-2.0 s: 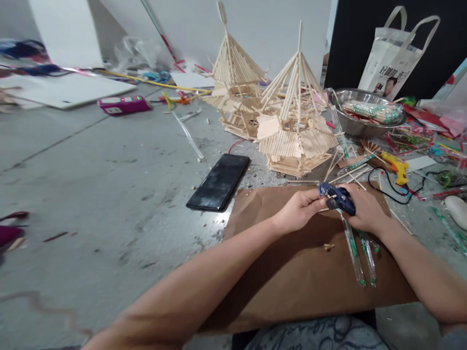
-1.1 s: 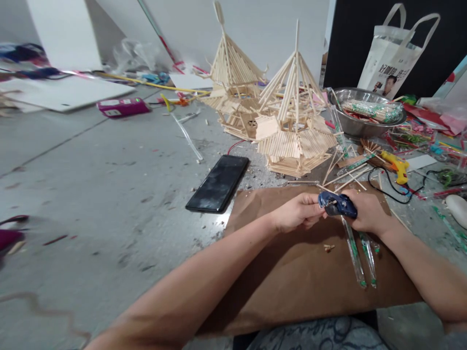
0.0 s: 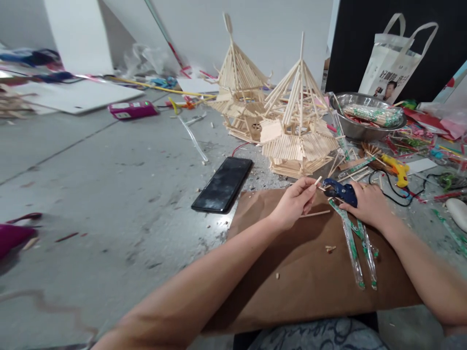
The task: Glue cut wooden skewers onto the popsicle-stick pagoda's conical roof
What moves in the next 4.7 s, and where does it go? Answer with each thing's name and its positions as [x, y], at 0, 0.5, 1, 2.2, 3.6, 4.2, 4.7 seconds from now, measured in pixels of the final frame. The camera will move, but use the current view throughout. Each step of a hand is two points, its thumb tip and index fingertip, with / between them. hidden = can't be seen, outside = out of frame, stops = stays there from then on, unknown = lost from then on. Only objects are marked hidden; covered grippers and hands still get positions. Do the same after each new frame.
cut wooden skewer: [315, 185] [326, 173] [293, 119] [294, 107] stops
left hand: [318, 187]/[318, 188] [329, 175]/[322, 179] [295, 125]/[295, 137] [298, 124]/[289, 132] [298, 126]/[291, 131] [296, 119]/[288, 132] [297, 121]/[286, 133]
right hand: [341, 204]/[351, 184] [331, 168]/[330, 167] [311, 92]/[322, 93] [298, 97]/[311, 83] [296, 96]/[310, 84] [303, 97]/[314, 87] unknown

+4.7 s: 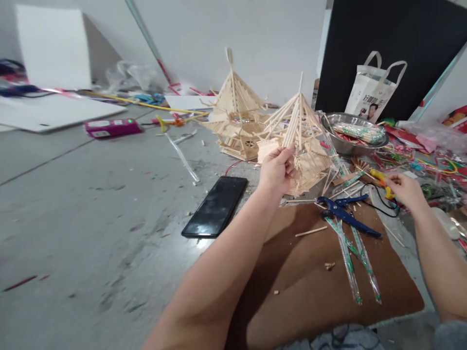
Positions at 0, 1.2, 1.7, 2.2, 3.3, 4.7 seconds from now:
yellow hot glue gun: hidden hidden [411, 137] [384, 138] [408, 99] [333, 138]
cut wooden skewer: [294, 134] [298, 138] [305, 149] [329, 152] [341, 193] [338, 170]
left hand: [297, 146]/[287, 156] [299, 152]/[293, 161] [305, 156]/[301, 163] [322, 165]/[318, 172] [339, 212]/[337, 215] [333, 177]/[329, 183]

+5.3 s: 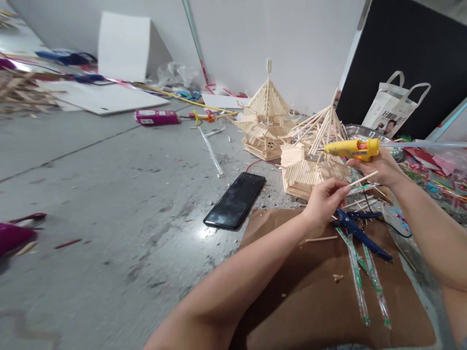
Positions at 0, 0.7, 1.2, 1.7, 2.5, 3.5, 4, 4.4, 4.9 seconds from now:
yellow hot glue gun: [355, 150] [356, 146] [358, 145] [355, 146] [370, 133] [367, 132] stops
cut wooden skewer: [359, 181] [358, 180] [357, 179] [353, 175] [333, 156] [321, 142] stops
left hand: [354, 187]/[348, 192] [354, 187]/[347, 192] [352, 185]/[345, 191] [350, 182]/[343, 188] [333, 164]/[328, 173] [322, 152]/[316, 162] stops
right hand: [347, 164]/[342, 151] [347, 161]/[346, 154] [349, 160]/[349, 153] [348, 160]/[345, 152] [358, 144]/[360, 143] [353, 142]/[359, 143] [354, 142]/[360, 145] [353, 142]/[359, 142] [351, 142]/[357, 140]

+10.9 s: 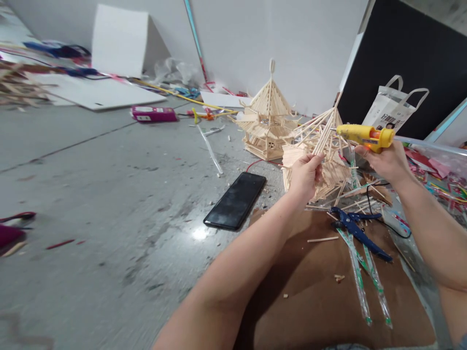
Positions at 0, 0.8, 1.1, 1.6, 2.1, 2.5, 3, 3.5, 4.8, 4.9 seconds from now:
yellow hot glue gun: [367, 136] [366, 139] [383, 132] [404, 187] [389, 194] hidden hidden hidden hidden hidden
left hand: [325, 153]/[317, 163] [325, 153]/[317, 162] [325, 154]/[317, 162] [328, 158]/[320, 162] [314, 153]/[316, 159] [308, 146]/[317, 154] [307, 144]/[320, 151] [304, 141]/[321, 149] stops
right hand: [353, 147]/[360, 148] [355, 150]/[361, 145] [368, 142]/[369, 148] [400, 181]/[402, 187] [390, 183]/[398, 190] [340, 135]/[342, 136] [324, 134]/[328, 136] stops

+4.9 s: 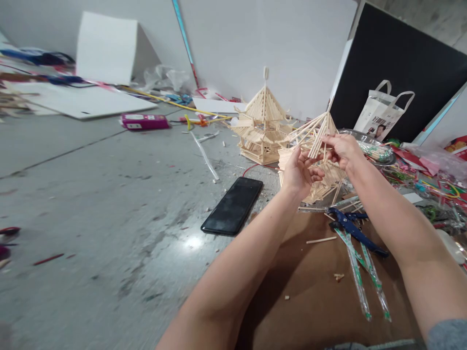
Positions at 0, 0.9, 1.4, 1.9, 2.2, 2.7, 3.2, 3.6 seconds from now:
left hand: [300, 145]/[318, 150] [311, 153]/[318, 159] [312, 153]/[319, 159] [318, 156]/[319, 160] [322, 156]/[318, 163] [322, 156]/[317, 163] [321, 158]/[317, 163] [317, 165]/[313, 161]
right hand: [320, 138]/[322, 141] [317, 156]/[317, 138] [317, 156]/[318, 138] [322, 137]/[322, 140] [322, 137]/[324, 141] [322, 137]/[324, 140] [321, 137]/[322, 138] [335, 140]/[334, 143]

